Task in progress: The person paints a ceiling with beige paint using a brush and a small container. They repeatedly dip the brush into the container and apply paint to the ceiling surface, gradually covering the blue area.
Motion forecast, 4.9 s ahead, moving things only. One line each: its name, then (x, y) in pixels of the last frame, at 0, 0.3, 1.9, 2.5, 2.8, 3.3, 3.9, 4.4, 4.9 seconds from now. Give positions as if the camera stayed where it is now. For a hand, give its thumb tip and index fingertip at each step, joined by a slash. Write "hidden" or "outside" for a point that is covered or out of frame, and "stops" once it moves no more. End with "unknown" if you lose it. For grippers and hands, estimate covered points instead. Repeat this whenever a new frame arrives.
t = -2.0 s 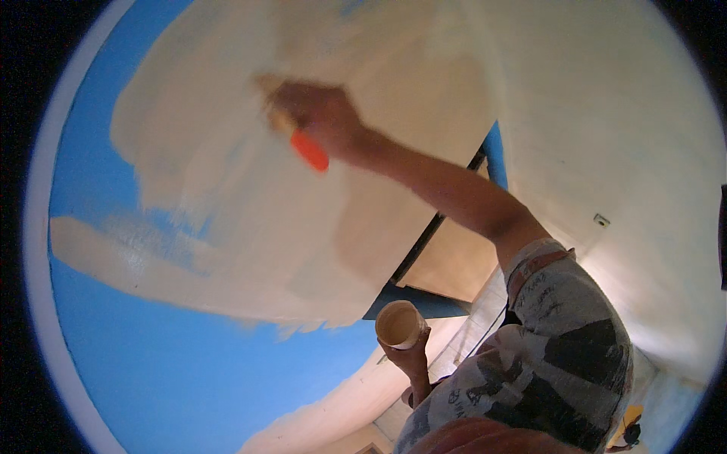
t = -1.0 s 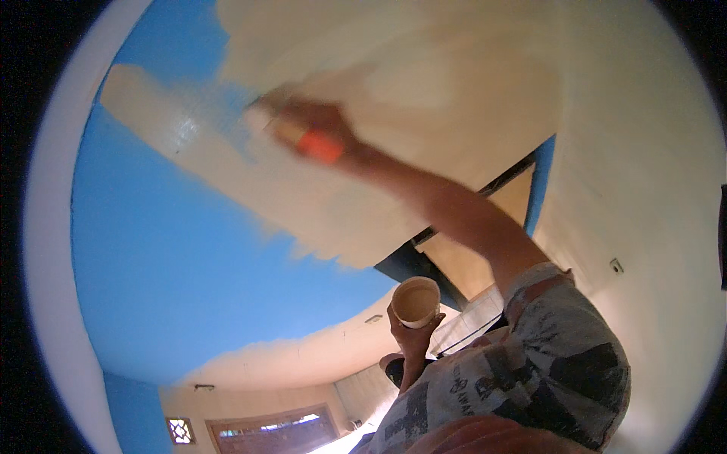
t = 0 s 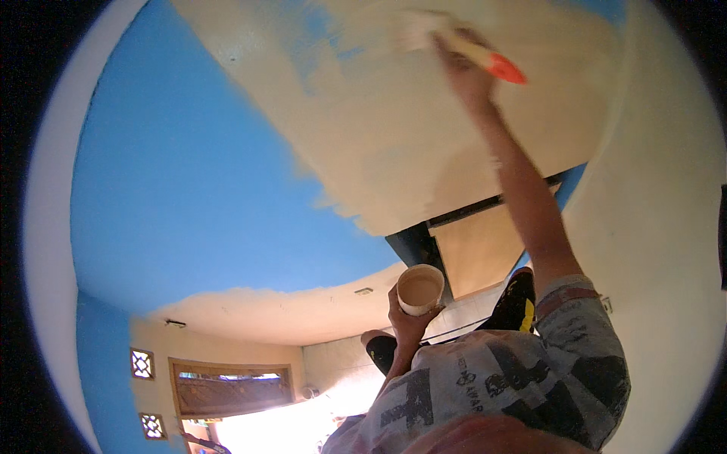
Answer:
wooden paintbrush with orange-tipped handle: (463, 47) (613, 122) (562, 4) (639, 58) (592, 242) (550, 250) (521, 276) (511, 235) (459, 270)
small white paint cup: (419, 289) (428, 285) (425, 284) (424, 292) (424, 286) (422, 305) (401, 311) (414, 303) (416, 307)
left hand: (442, 304)/(405, 282) (451, 300)/(414, 277) (448, 302)/(413, 276) (445, 310)/(411, 285) (447, 305)/(414, 282) (444, 323)/(412, 299) (424, 328)/(388, 309) (441, 322)/(391, 293) (444, 313)/(387, 287)
right hand: (434, 44)/(444, 40) (602, 112)/(600, 113) outside (612, 46)/(618, 54) (593, 236)/(591, 230) (548, 243)/(547, 244) (512, 271)/(516, 272) (509, 242)/(507, 235) (431, 307)/(431, 273)

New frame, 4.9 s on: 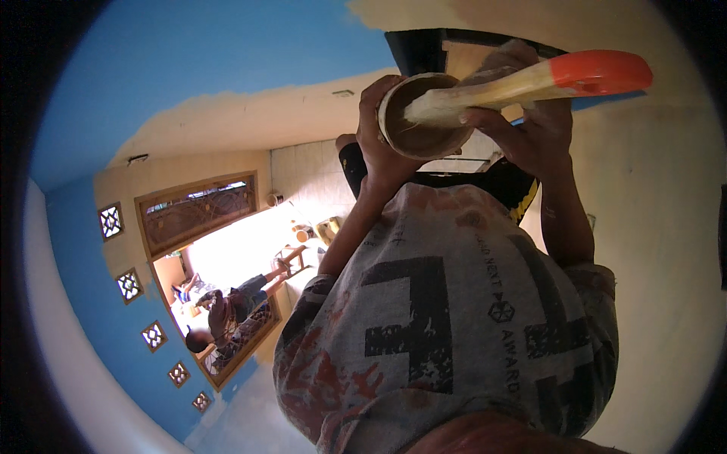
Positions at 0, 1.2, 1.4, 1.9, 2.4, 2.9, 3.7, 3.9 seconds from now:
wooden paintbrush with orange-tipped handle: (511, 90) (523, 60) (532, 56) (506, 97) (509, 115) (535, 115) (540, 82) outside
small white paint cup: (425, 117) (428, 113) (422, 102) (419, 104) (422, 98) (432, 100) (429, 96) (424, 92)
left hand: (455, 135)/(394, 82) (461, 141)/(398, 81) (454, 137)/(393, 82) (457, 130)/(395, 80) (456, 128)/(401, 80) (460, 127)/(410, 79) (459, 121)/(409, 75) (454, 119)/(401, 76)
right hand: (460, 120)/(470, 78) (487, 88)/(494, 48) (522, 61)/(526, 54) (475, 99)/(496, 91) (483, 106)/(507, 102) (512, 103)/(530, 104) (522, 71)/(530, 71) outside

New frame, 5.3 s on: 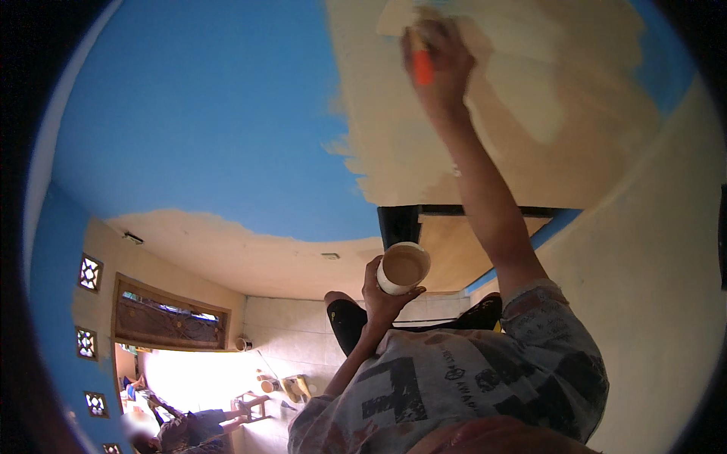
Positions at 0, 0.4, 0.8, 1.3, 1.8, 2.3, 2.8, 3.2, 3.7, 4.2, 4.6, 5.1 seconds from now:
wooden paintbrush with orange-tipped handle: (419, 45) (383, 46) (577, 79) (462, 39) (556, 65) (565, 65) (440, 43) (623, 124) (325, 80) (599, 122) (488, 98) (552, 123)
small white paint cup: (403, 268) (396, 271) (408, 272) (411, 273) (393, 272) (416, 273) (376, 277) (388, 274) (371, 277) (368, 278) (381, 281) (360, 285)
left hand: (422, 287)/(386, 257) (417, 289)/(379, 261) (427, 292)/(393, 261) (429, 294)/(395, 261) (413, 292)/(378, 261) (432, 296)/(401, 261) (397, 296)/(361, 271) (410, 293)/(375, 264) (395, 295)/(360, 270) (393, 296)/(358, 273) (402, 300)/(369, 273) (385, 300)/(351, 278)
right hand: (405, 33)/(417, 29) (369, 31)/(380, 18) (559, 61)/(563, 67) (422, 17)/(439, 14) (531, 48)/(541, 54) (545, 46)/(558, 54) (401, 40)/(417, 39) (614, 109)/(616, 113) (323, 77)/(324, 64) (589, 106)/(592, 112) (472, 79)/(478, 74) (539, 108)/(545, 114)

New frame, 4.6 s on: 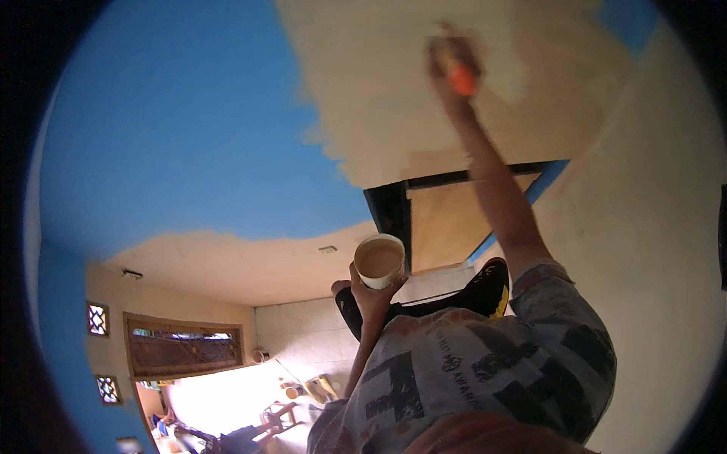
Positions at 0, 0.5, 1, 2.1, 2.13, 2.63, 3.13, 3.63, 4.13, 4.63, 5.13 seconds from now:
wooden paintbrush with orange-tipped handle: (452, 62) (521, 77) (429, 73) (440, 67) (445, 66) (444, 75) (454, 103) (450, 79) (464, 61) (491, 64) (520, 100)
small white paint cup: (379, 260) (360, 268) (378, 264) (374, 267) (374, 266) (375, 265) (384, 264) (402, 254) (399, 251) (398, 248) (403, 245)
left hand: (404, 275)/(367, 254) (388, 279)/(349, 263) (404, 279)/(366, 258) (399, 279)/(364, 260) (400, 281)/(364, 262) (402, 278)/(367, 259) (409, 281)/(374, 258) (424, 278)/(381, 247) (418, 272)/(373, 246) (421, 269)/(377, 241) (426, 266)/(384, 239)
right hand: (433, 47)/(438, 41) (505, 64)/(512, 69) (414, 55)/(426, 57) (420, 55)/(430, 58) (424, 53)/(435, 55) (427, 61)/(437, 60) (429, 68)/(437, 71) (425, 65)/(437, 64) (442, 48)/(452, 40) (457, 54)/(472, 50) (485, 98)/(501, 82)

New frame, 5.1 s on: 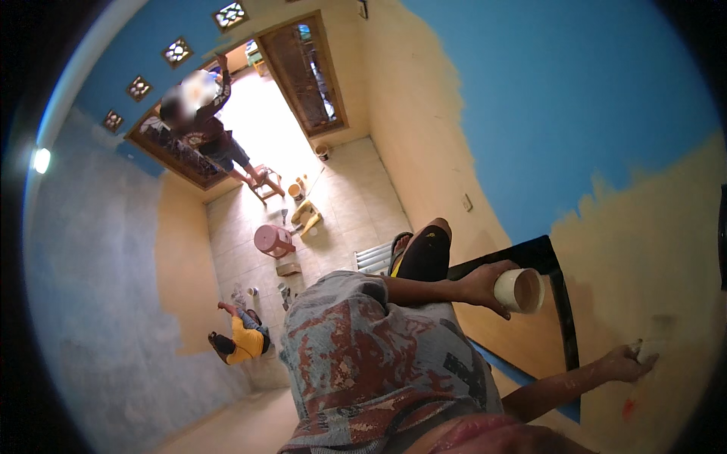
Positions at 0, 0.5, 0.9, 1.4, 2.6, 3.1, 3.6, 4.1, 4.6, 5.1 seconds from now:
wooden paintbrush with orange-tipped handle: (642, 365) (490, 343) (519, 357) (522, 358) (574, 353) (560, 334) (566, 355) (558, 321) (541, 314) (556, 337)
small white paint cup: (519, 291) (502, 293) (497, 281) (500, 279) (521, 319) (524, 315) (522, 310) (519, 315) (511, 316) (519, 309)
left hand: (504, 318)/(520, 270) (491, 317)/(504, 275) (486, 305)/(498, 270) (488, 302)/(500, 269) (505, 342)/(535, 295) (512, 338)/(540, 293) (509, 334)/(536, 290) (504, 339)/(536, 291) (498, 340)/(531, 290) (504, 337)/(532, 286)
right hand: (642, 334)/(655, 345) (496, 337)/(496, 336) (525, 351)/(523, 349) (525, 358)/(525, 354) (563, 343)/(572, 339) (538, 327)/(555, 319) (541, 337)/(559, 329) (535, 323)/(555, 312) (525, 317)/(545, 305) (532, 327)/(555, 318)

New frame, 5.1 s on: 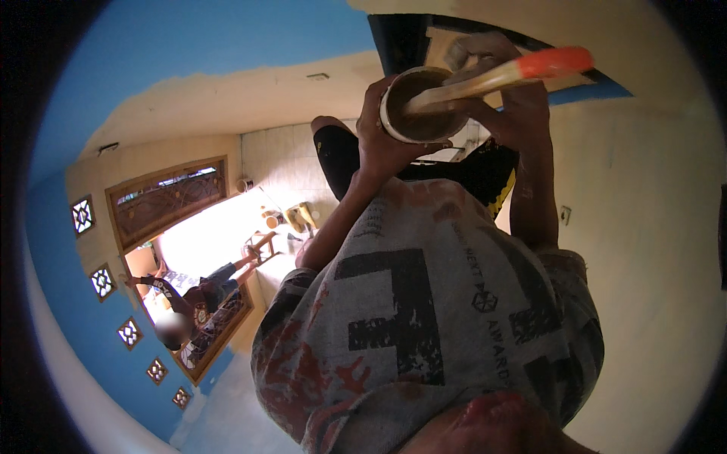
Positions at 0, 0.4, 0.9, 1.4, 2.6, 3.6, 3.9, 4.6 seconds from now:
wooden paintbrush with orange-tipped handle: (488, 82) (504, 85) (508, 96) (528, 96) (512, 90) (500, 90) (502, 81) (475, 82)
small white paint cup: (423, 106) (419, 97) (424, 92) (419, 79) (409, 76) (406, 75) (401, 72) (388, 70)
left hand: (450, 140)/(399, 77) (449, 129)/(398, 72) (448, 122)/(405, 69) (447, 108)/(400, 62) (444, 107)/(388, 57) (437, 101)/(384, 55) (430, 98)/(378, 55) (423, 92)/(370, 52)
right hand: (452, 107)/(458, 68) (487, 86)/(506, 66) (495, 85)/(500, 85) (511, 83)/(510, 82) (512, 81)/(514, 71) (496, 77)/(498, 81) (486, 74)/(486, 76) (471, 69)/(473, 76)

